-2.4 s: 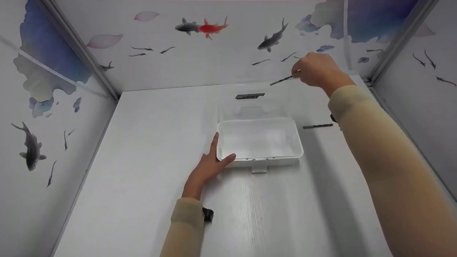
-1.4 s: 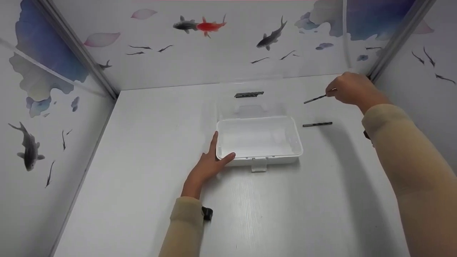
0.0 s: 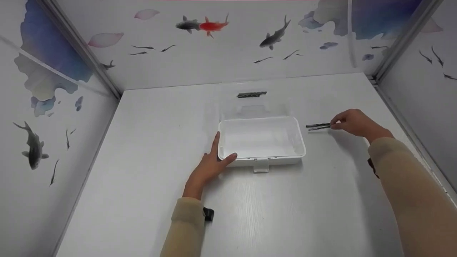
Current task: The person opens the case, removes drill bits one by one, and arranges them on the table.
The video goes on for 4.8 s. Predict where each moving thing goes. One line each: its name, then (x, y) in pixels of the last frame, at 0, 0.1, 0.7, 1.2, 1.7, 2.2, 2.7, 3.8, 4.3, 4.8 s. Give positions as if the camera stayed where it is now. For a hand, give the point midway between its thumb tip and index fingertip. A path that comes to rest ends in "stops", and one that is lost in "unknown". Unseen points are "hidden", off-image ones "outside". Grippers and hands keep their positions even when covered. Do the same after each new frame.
right hand: (333, 128) (332, 129) (331, 131) (330, 132) (330, 132) (330, 131) (331, 129) (326, 100) (308, 84) (295, 80)

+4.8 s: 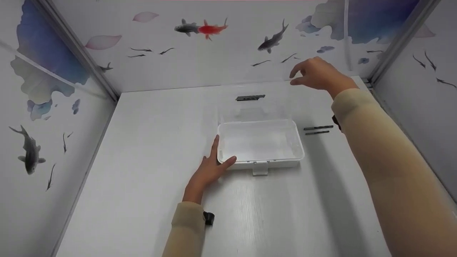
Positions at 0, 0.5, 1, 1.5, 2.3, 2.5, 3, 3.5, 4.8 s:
thin gray drill bit: hidden hidden hidden hidden (250, 97) (250, 97) (251, 98) (250, 98) (265, 88)
right hand: (293, 84) (283, 86) (271, 90) (271, 91) (266, 98) (265, 100) (266, 102) (266, 103) (279, 86)

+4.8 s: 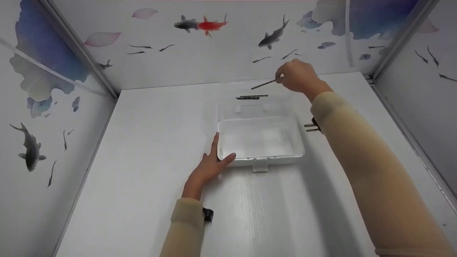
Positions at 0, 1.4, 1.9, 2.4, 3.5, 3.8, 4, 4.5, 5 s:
thin gray drill bit: (265, 84) (309, 92) (321, 105) (322, 119) (321, 132) stops
right hand: (280, 83) (325, 90) (336, 104) (338, 117) (336, 131) (335, 133) stops

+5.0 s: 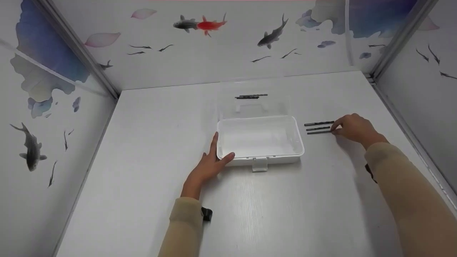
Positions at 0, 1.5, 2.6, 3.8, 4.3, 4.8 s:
right hand: (335, 134) (335, 133) (338, 96) (293, 76) (278, 89) (270, 96)

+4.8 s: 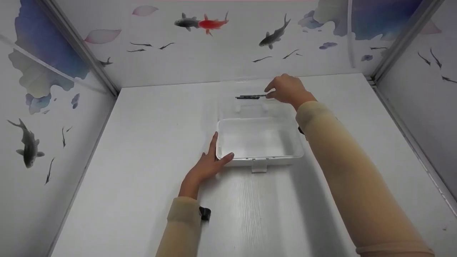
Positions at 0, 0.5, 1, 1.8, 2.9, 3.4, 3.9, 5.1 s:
long thin gray drill bit: (254, 96) (254, 96) (254, 96) (256, 96) (289, 76) (297, 79) (307, 96) (323, 130)
right hand: (270, 97) (269, 99) (269, 99) (271, 98) (305, 72) (315, 75) (323, 94) (339, 130)

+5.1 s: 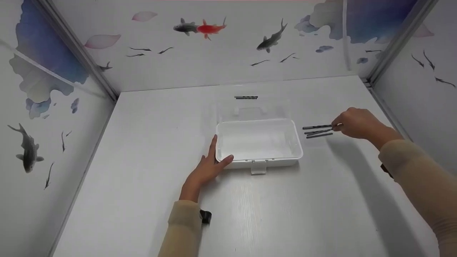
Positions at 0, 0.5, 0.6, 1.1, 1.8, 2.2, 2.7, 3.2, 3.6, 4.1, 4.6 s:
long thin gray drill bit: (321, 131) (321, 137) (321, 137) (321, 139) stops
right hand: (337, 131) (336, 137) (336, 138) (336, 139) (335, 142) (335, 143) (334, 143) (334, 142) (337, 137) (339, 119) (327, 100)

